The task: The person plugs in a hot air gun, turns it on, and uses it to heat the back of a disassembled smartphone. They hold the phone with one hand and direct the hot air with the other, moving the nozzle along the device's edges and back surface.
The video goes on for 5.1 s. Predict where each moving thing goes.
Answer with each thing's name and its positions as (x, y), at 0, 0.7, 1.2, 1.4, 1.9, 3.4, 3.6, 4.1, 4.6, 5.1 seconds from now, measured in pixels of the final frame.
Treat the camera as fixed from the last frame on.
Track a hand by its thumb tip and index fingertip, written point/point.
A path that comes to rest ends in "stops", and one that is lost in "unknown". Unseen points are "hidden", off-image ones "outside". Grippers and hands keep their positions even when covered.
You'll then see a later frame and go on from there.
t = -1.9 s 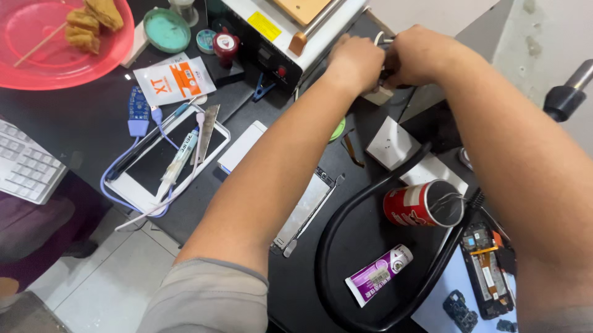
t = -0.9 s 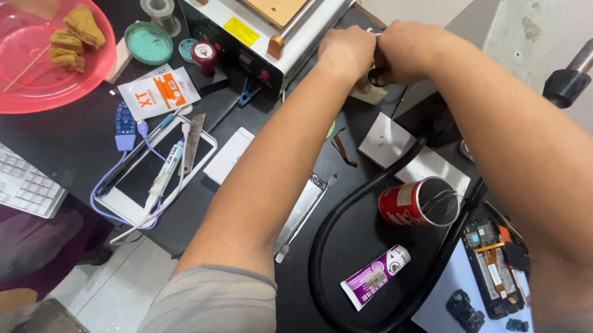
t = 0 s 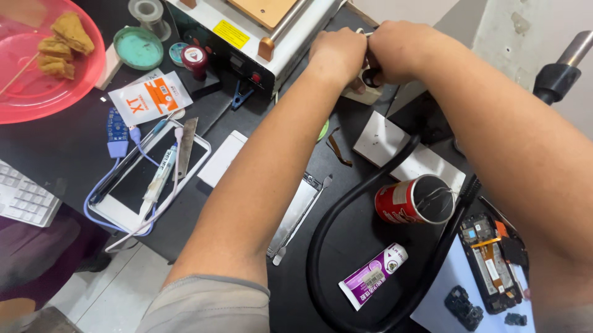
black power plug: (372, 74) (372, 75) (372, 71) (372, 74) hidden (378, 105) stops
black power plug: hidden hidden hidden hidden hidden (367, 65) (365, 72) stops
left hand: (354, 93)/(355, 63) (355, 95)/(354, 66) (366, 94)/(366, 62) (367, 94)/(365, 65) (363, 99)/(362, 71) (341, 100)/(345, 71) (345, 99)/(345, 69) (345, 99)/(345, 69) (343, 95)/(339, 70) (343, 95)/(342, 65)
right hand: (380, 81)/(377, 70) (380, 81)/(377, 71) (381, 82)/(375, 67) (383, 84)/(376, 71) (401, 61)/(399, 49) (386, 64)/(387, 43) (383, 71)/(376, 54) (379, 76)/(376, 60) (375, 79)/(372, 62) (372, 81)/(370, 65)

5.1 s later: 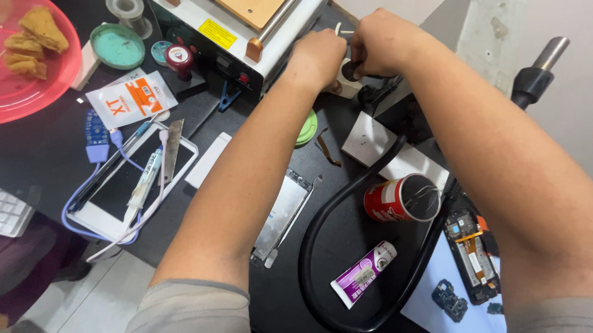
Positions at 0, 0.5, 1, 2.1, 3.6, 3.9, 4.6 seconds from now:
black power plug: (351, 70) (355, 73) hidden (485, 188) stops
left hand: (333, 91)/(331, 62) (333, 93)/(337, 63) (323, 83)/(325, 79) (441, 263)/(448, 256) outside outside outside
right hand: (360, 77)/(357, 61) (361, 83)/(358, 66) (455, 96)/(468, 62) outside (495, 324)/(520, 317) (485, 308)/(506, 301) (498, 322)/(518, 316)

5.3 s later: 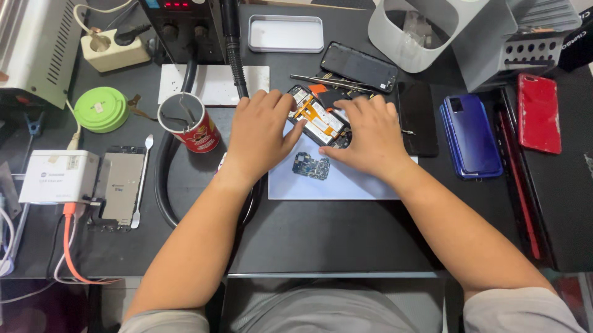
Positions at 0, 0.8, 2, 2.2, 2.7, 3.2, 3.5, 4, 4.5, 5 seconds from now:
disassembled smartphone with orange flex cable: (318, 117) (313, 116) (313, 115) (310, 114) (308, 124) (309, 126) (312, 129) (353, 123) (363, 122) (342, 128)
left hand: (302, 124)/(291, 111) (301, 130)/(293, 112) (301, 140)/(295, 123) (302, 143)/(296, 123) (299, 143)/(294, 124) (300, 144)/(294, 126) (305, 143)/(296, 128) (330, 159)/(309, 124) (333, 148)/(322, 115) (327, 159)/(307, 138)
right hand: (323, 157)/(336, 107) (325, 152)/(333, 116) (322, 155)/(327, 120) (323, 151)/(327, 118) (326, 158)/(329, 117) (327, 159)/(333, 110) (328, 164)/(332, 113) (373, 151)/(349, 123) (403, 137)/(346, 133) (352, 164)/(351, 128)

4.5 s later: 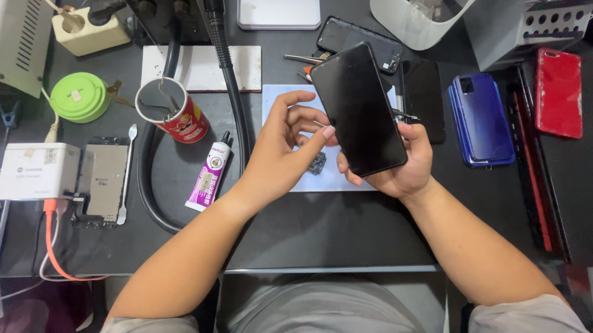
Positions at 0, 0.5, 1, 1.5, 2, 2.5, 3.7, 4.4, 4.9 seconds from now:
disassembled smartphone with orange flex cable: (358, 109) (332, 116) (317, 112) (288, 98) (297, 115) (248, 103) (329, 132) (317, 156) (316, 150)
hot air gun with black hose: (214, 6) (214, 6) (214, 6) (214, 6) (214, 6) (214, 6) (214, 6) outside outside
blue phone motherboard: (313, 162) (313, 162) (313, 162) (313, 162) (310, 159) (307, 156) hidden (335, 112) (335, 112)
left hand: (327, 135)/(314, 98) (320, 148)/(299, 124) (322, 130)/(306, 100) (288, 114)/(273, 81) (311, 130)/(293, 92) (267, 105)/(256, 90) outside outside outside
right hand: (406, 119)/(343, 117) (350, 150)/(348, 110) (317, 157)/(337, 110) (340, 150)/(355, 117) (327, 156)/(330, 144) (318, 174)/(316, 155) (333, 138)/(330, 113) (315, 157)/(314, 127) (319, 183)/(315, 129)

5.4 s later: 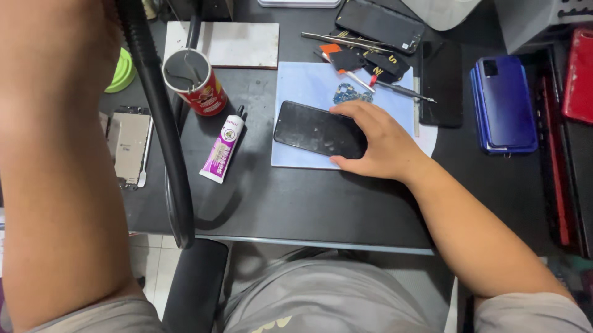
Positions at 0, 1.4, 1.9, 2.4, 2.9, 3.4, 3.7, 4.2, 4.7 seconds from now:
disassembled smartphone with orange flex cable: (320, 130) (322, 136) (322, 136) (322, 136) (330, 141) (311, 131) (313, 131) stops
hot air gun with black hose: (128, 11) (200, 24) (284, 21) outside (453, 99) (407, 90) (322, 65) (228, 86) (253, 96)
left hand: outside outside/(185, 29) (291, 61)/(274, 27) (369, 262)/(356, 230) (331, 173)/(343, 110) (365, 166)/(348, 65) (305, 58)/(320, 61) (188, 54)/(197, 84) (215, 77)/(222, 105)
right hand: (336, 160)/(334, 111) (385, 88)/(410, 60) unknown

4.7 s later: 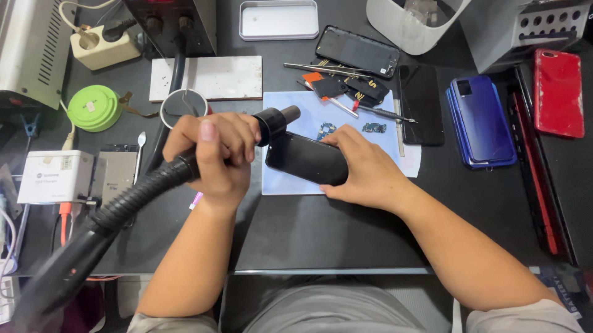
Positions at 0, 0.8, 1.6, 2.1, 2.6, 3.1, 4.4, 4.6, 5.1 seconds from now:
disassembled smartphone with orange flex cable: (307, 159) (352, 118) (353, 123) (358, 127) (353, 129) (356, 130) (366, 122) (360, 125) (345, 128)
hot air gun with black hose: (243, 137) (216, 145) (229, 138) (261, 122) (262, 123) (258, 130) (274, 140) (260, 133) (274, 127)
left hand: (206, 124)/(214, 147) (129, 149)/(166, 164) (158, 146)/(185, 159) (201, 122)/(219, 142) (211, 132)/(225, 149) (198, 128)/(217, 150) (226, 155)/(235, 170) (211, 149)/(226, 165) (242, 124)/(246, 144)
right hand: (323, 188)/(325, 142) (385, 104)/(334, 111) (381, 114)/(336, 113) (387, 119)/(342, 111) (384, 124)/(339, 118) (387, 124)/(340, 116) (395, 113)/(356, 106) (395, 113)/(347, 109) (397, 112)/(336, 116)

